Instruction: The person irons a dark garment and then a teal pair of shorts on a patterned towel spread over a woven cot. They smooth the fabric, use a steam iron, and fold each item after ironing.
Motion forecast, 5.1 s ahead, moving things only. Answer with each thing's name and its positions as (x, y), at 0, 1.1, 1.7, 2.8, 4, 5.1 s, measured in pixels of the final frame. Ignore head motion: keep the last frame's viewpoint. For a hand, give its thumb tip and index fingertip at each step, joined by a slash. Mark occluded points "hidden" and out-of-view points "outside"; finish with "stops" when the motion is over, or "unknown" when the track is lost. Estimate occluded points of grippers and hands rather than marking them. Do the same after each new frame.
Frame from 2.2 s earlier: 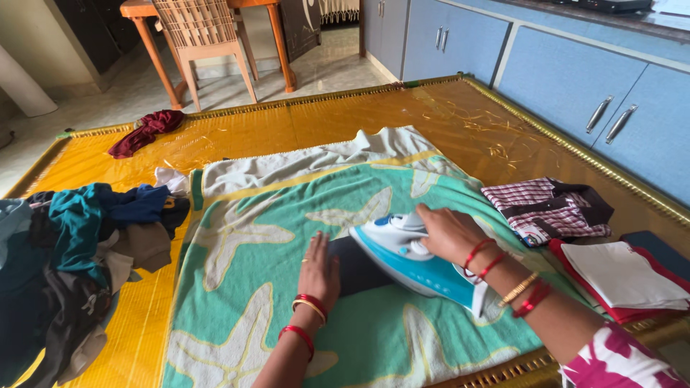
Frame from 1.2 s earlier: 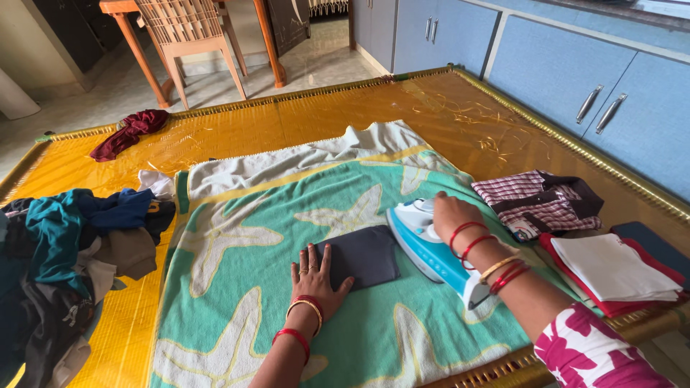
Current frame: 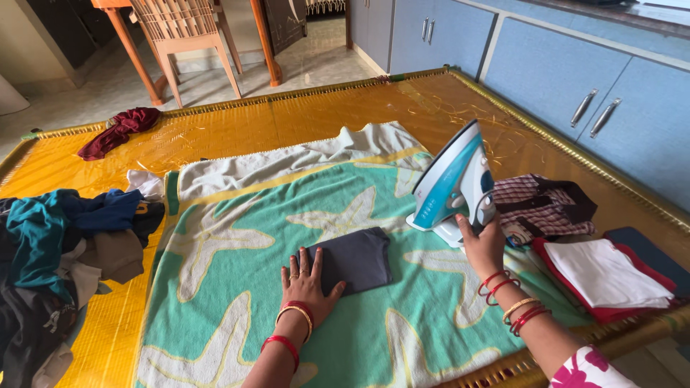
folded dark navy garment: (349, 263) (349, 264) (346, 265) (662, 227) (600, 280) (600, 280)
left hand: (343, 285)/(316, 246) (344, 283)/(311, 245) (313, 265)/(292, 239) (470, 362)/(468, 309) (348, 333)/(328, 289) (98, 231)/(73, 220)
right hand: (458, 219)/(480, 209) (338, 256)/(338, 234) (349, 255)/(344, 239) (670, 221)/outside (380, 280)/(383, 270) (333, 291)/(331, 277)

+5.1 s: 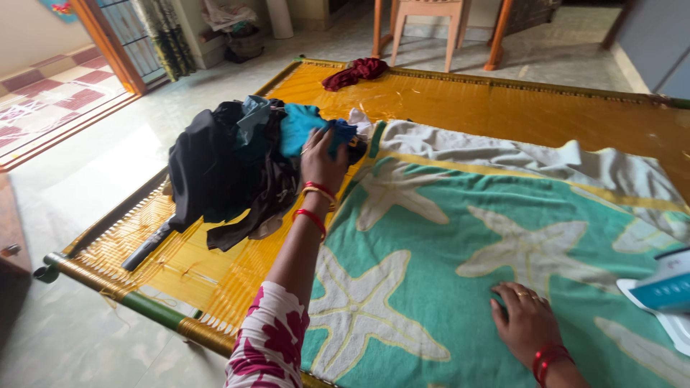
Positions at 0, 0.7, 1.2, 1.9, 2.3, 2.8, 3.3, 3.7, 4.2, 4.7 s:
teal shorts: (301, 129) (512, 298) (520, 302) (517, 308) (513, 297) (515, 288) (616, 249) (629, 250) (561, 283) (570, 98)
left hand: (343, 145)/(333, 130) (516, 268)/(502, 246) (485, 344)/(504, 283) (517, 295)/(511, 287) (528, 231)/(533, 226) (544, 228)/(576, 196) (548, 157)/(518, 149) (568, 152)/(549, 158) (518, 143)/(501, 136) (513, 67)/(508, 65)
right hand: (493, 304)/(498, 289) (581, 298)/(559, 297) (607, 302)/(591, 294) (578, 302)/(564, 303) (600, 295)/(601, 303) (565, 291)/(577, 287) outside outside outside (675, 139)/(671, 141)

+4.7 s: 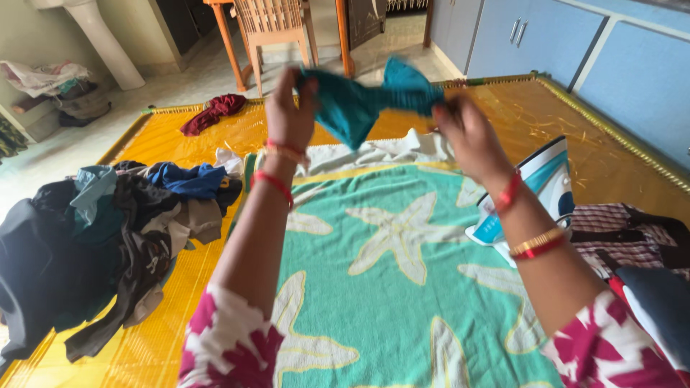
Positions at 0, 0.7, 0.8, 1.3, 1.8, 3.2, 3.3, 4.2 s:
teal shorts: (367, 99) (392, 262) (393, 263) (385, 259) stops
left hand: (314, 84)/(310, 83) (353, 331)/(353, 318) (353, 336)/(350, 324) (420, 326)/(421, 285) (350, 228)/(340, 215) (368, 259)/(360, 238) (373, 289)/(362, 270) (383, 341)/(374, 313)
right hand: (438, 115)/(438, 116) (466, 320)/(463, 312) (469, 317)/(470, 314) (424, 293)/(421, 260) (411, 288)/(408, 269) (382, 328)/(372, 316) (382, 327)/(376, 311) (425, 291)/(439, 291)

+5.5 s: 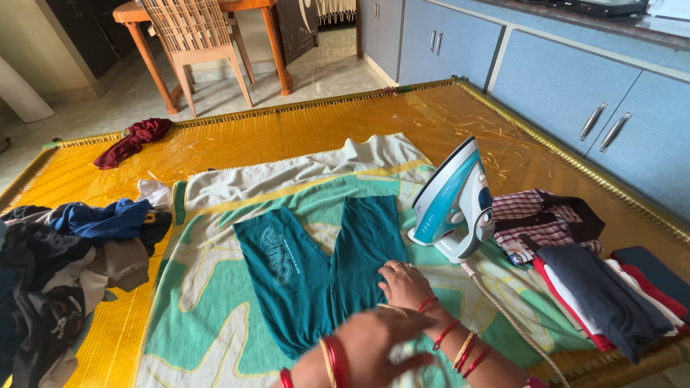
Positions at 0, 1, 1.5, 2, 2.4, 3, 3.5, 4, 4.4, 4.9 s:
teal and white steam iron: (454, 202) (454, 202) (454, 202) (450, 198) (420, 209) (388, 230) (395, 235) (400, 226) (391, 215) (363, 271)
left hand: (418, 365)/(427, 331) outside/(483, 363) (395, 347)/(395, 310) (391, 342)/(391, 322) (393, 343)/(389, 332) (388, 341)/(386, 331) (388, 342)/(388, 327) (397, 360)/(399, 315) (388, 343)/(388, 318) (259, 254)/(263, 246)
right hand: (381, 284)/(381, 274) (383, 288)/(383, 274) (495, 219)/(530, 210) (461, 224)/(476, 215) (430, 205)/(453, 191) (374, 211)/(396, 198) (380, 216)/(399, 203) (383, 204)/(401, 196) (380, 193)/(394, 184) (375, 260)/(377, 240)

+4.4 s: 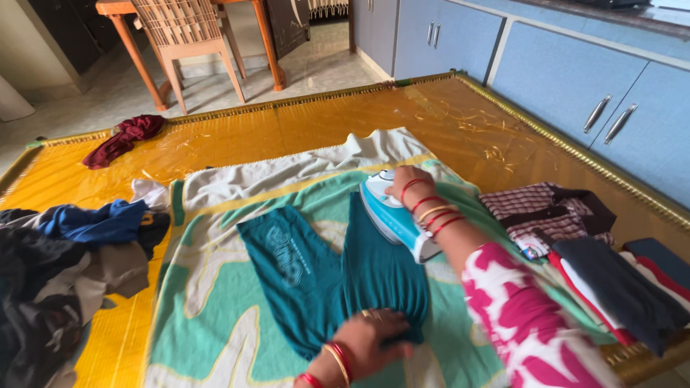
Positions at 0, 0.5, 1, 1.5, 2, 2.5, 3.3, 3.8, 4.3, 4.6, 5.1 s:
teal and white steam iron: (399, 213) (377, 277) (335, 304) (362, 301) (375, 294) (414, 252) (409, 237) (396, 220) (388, 215) (349, 273) (280, 224)
left hand: (405, 351)/(403, 324) (264, 262)/(267, 253) (268, 262)/(273, 253) (270, 261)/(275, 252) (278, 263)/(280, 256) (375, 334)/(376, 326) (374, 334)/(376, 326) (404, 362)/(405, 317) (385, 353)/(385, 329) (362, 362)/(361, 346) (352, 347)/(352, 343)
right hand: (386, 190)/(399, 180) (387, 264)/(388, 242) (331, 288)/(332, 271) (371, 278)/(368, 265) (379, 279)/(379, 262) (418, 228)/(422, 219) (416, 216)/(419, 205) (406, 195)/(407, 191) (393, 193)/(396, 185) (354, 248)/(358, 235) (286, 198)/(286, 194)

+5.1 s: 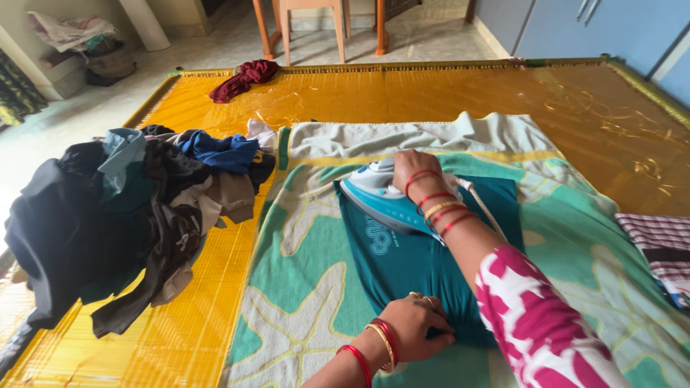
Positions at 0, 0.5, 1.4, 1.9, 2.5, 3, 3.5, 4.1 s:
teal and white steam iron: (390, 196) (422, 243) (423, 250) (418, 299) (498, 295) (391, 200) (389, 205) (383, 188)
left hand: (448, 341)/(447, 337) (448, 343)/(449, 339) (369, 259)/(377, 254) (358, 258)/(365, 259) (429, 315)/(421, 314) (438, 332)/(446, 290) (435, 330)/(446, 298) (433, 323)/(442, 291)
right hand: (402, 172)/(402, 168) (432, 220)/(429, 210) (422, 223)/(418, 213) (420, 271)/(422, 260) (524, 269)/(514, 256) (400, 181)/(400, 174) (401, 185)/(398, 179) (386, 168)/(387, 163)

